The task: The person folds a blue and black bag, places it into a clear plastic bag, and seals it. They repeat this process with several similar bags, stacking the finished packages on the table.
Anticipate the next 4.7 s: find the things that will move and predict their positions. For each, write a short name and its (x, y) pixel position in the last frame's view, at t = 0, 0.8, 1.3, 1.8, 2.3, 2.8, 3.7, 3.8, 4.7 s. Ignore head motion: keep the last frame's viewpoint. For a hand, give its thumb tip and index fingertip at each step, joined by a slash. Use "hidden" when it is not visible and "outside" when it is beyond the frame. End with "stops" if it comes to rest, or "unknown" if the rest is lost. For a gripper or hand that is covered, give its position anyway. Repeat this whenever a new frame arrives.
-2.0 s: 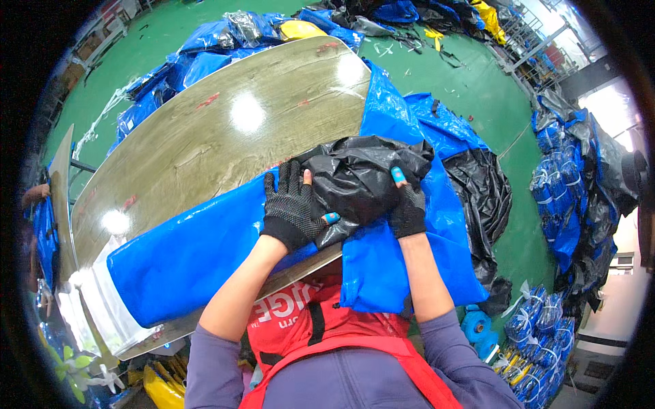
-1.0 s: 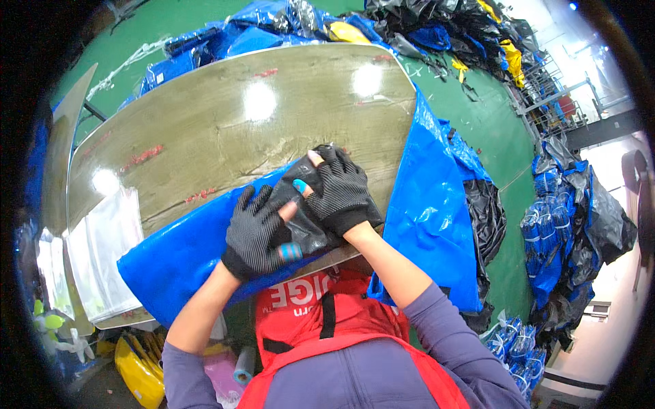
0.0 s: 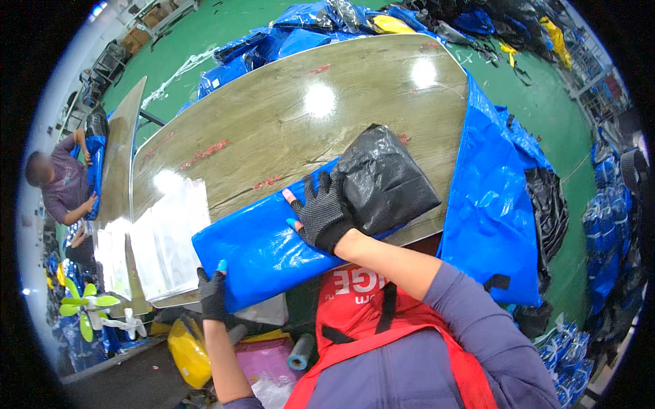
blue and black tarp bag: (312, 220) (386, 206) (404, 226) (402, 227) (374, 165) (375, 192) (337, 286) (338, 286) (346, 289)
clear plastic bag: hidden hidden hidden hidden hidden (187, 242) (286, 195) (289, 193) (330, 193)
left hand: (225, 261)/(212, 258) (426, 219)/(434, 169) (422, 219)/(419, 172) (405, 173)/(413, 155) (356, 207)/(325, 189) (182, 242)/(179, 240) (321, 271)/(318, 265) (316, 270)/(315, 261) (307, 266)/(304, 251)
right hand: (294, 219)/(292, 189) (346, 243)/(345, 208) (415, 279)/(412, 276) (422, 228)/(429, 185) (421, 184)/(421, 165) (416, 198)/(409, 179) (379, 196)/(372, 205) (361, 212)/(363, 219) (409, 264)/(404, 258)

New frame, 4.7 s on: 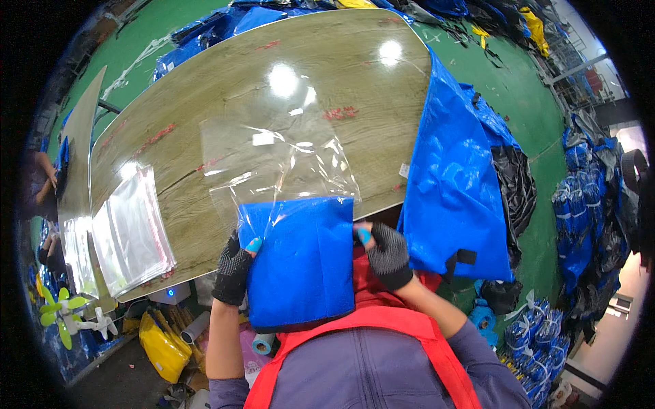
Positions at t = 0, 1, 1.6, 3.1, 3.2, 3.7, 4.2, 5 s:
blue and black tarp bag: (299, 262) (297, 266) (296, 263) (329, 259) (325, 259) (325, 269) (341, 268) (323, 269)
clear plastic bag: (278, 164) (282, 162) (298, 165) (324, 175) (306, 196) (320, 213) (323, 219) (320, 241)
left hand: (256, 239)/(254, 225) (253, 235)/(250, 222) (265, 233)/(251, 208) (278, 285)/(275, 272) (282, 298)/(274, 283) (298, 278)/(286, 252) (295, 273)/(293, 253) (265, 266)/(269, 259)
right hand: (362, 233)/(357, 228) (331, 227)/(335, 210) (364, 251)/(358, 230) (370, 256)/(367, 232) (368, 287)/(365, 251) (362, 285)/(357, 243) (370, 257)/(366, 236) (361, 272)/(353, 257)

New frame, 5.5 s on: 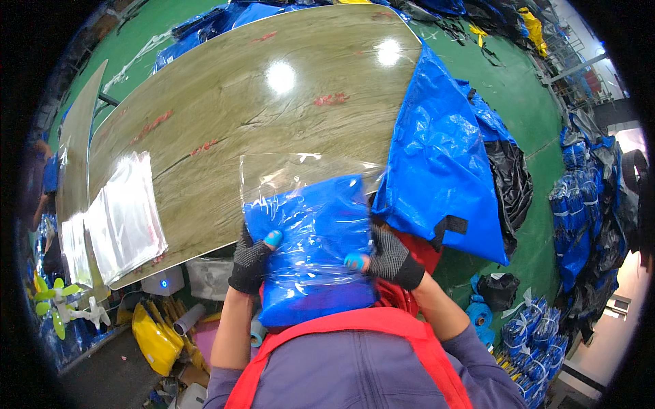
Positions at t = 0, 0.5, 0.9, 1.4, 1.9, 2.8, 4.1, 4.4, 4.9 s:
blue and black tarp bag: (311, 252) (302, 253) (300, 265) (292, 215) (299, 227) (290, 239) (304, 209) (309, 210) (274, 170)
clear plastic bag: (309, 233) (299, 248) (290, 265) (293, 228) (300, 235) (290, 239) (305, 215) (309, 214) (274, 158)
left hand: (268, 243)/(265, 223) (267, 256)/(271, 237) (250, 254)/(259, 246) (251, 212)/(231, 176) (265, 205)/(249, 180) (218, 180)/(222, 182) (248, 170)/(234, 155) (251, 188)/(240, 169) (109, 206)/(138, 162)
right hand: (346, 247)/(347, 215) (337, 239)/(333, 219) (352, 208)/(336, 190) (328, 211)/(333, 143) (297, 208)/(301, 170) (336, 164)/(334, 166) (326, 173)/(354, 135) (349, 161)/(349, 137) (451, 113)/(431, 75)

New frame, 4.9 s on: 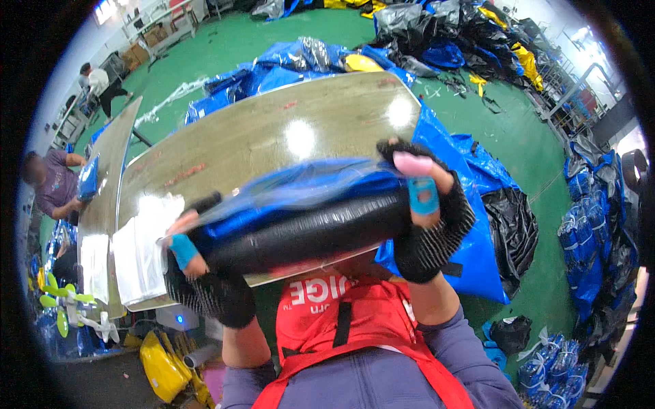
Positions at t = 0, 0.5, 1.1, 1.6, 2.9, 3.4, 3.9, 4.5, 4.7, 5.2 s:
blue and black tarp bag: (302, 220) (300, 173) (318, 275) (324, 288) (331, 286) (315, 284) (324, 276) (328, 275) (327, 277) (319, 286)
clear plastic bag: (302, 213) (300, 173) (318, 262) (322, 272) (328, 278) (313, 274) (322, 268) (326, 268) (324, 270) (319, 283)
thin adhesive liner strip: hidden hidden hidden hidden (274, 211) (314, 190) (306, 172) (332, 179) (340, 181) (359, 187)
left hand: (172, 229)/(196, 203) (187, 143)/(208, 140) (274, 209)/(273, 217) (265, 222)/(274, 220) (268, 220)/(268, 206) (230, 215)/(241, 207) (228, 206)/(240, 198) (235, 208)/(250, 203) (232, 212)/(242, 205) (246, 285)/(252, 278)
right hand: (412, 180)/(397, 156) (383, 109)/(370, 101) (345, 207)/(348, 210) (350, 205)/(352, 216) (284, 209)/(282, 201) (352, 174)/(344, 160) (325, 158)/(319, 144) (371, 76)/(359, 80) (370, 156)/(367, 151) (391, 251)/(375, 245)

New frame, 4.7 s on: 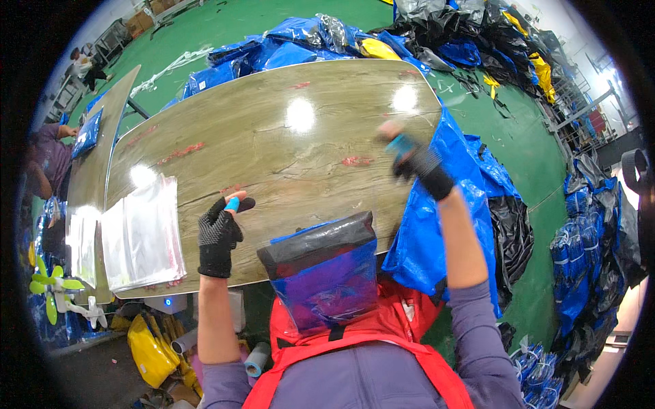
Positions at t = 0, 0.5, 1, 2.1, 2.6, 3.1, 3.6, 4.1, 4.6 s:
blue and black tarp bag: (324, 272) (314, 283) (303, 280) (298, 40) stops
clear plastic bag: (322, 264) (315, 280) (302, 274) (298, 40) stops
blue and black tarp bag: (435, 220) (435, 220) (454, 221) (305, 202) (315, 198) (340, 211) (338, 224) (344, 229) (343, 205)
thin adhesive liner strip: (355, 179) (374, 186) (406, 240) hidden hidden (439, 127) stops
left hand: (232, 205)/(242, 195) (243, 283)/(250, 276) (284, 275)/(271, 250) (152, 212)/(138, 198) (294, 243)/(298, 213) (326, 167)/(325, 143) (244, 192)/(229, 153) (368, 212)/(381, 184) (371, 238)/(385, 213)
right hand: (388, 154)/(383, 148) (400, 259)/(384, 251) (408, 288)/(421, 254) (430, 175)/(430, 158) (452, 133)/(461, 113) (404, 175)/(388, 157) (407, 173)/(407, 147) (432, 190)/(440, 155) (406, 204)/(413, 201)

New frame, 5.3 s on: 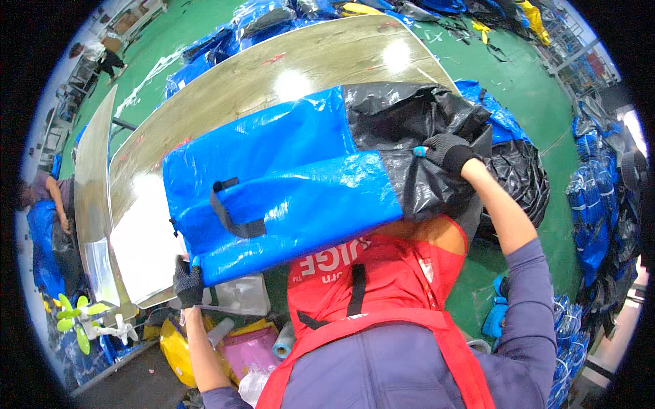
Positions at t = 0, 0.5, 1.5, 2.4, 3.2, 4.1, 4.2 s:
blue and black tarp bag: (333, 179) (348, 172) (360, 168) (335, 179) (349, 170) (323, 183) (324, 179)
left hand: (195, 260)/(185, 259) (346, 203)/(340, 157) (356, 169)/(349, 125) (185, 246)/(187, 231) (363, 167)/(351, 123) (428, 177)/(426, 149) (425, 180)/(428, 154)
right hand: (416, 151)/(425, 147) (445, 163)/(456, 152) (428, 211)/(415, 200) (414, 124)/(427, 120) (422, 124)/(432, 125) (406, 163)/(425, 120) (393, 169)/(407, 124)

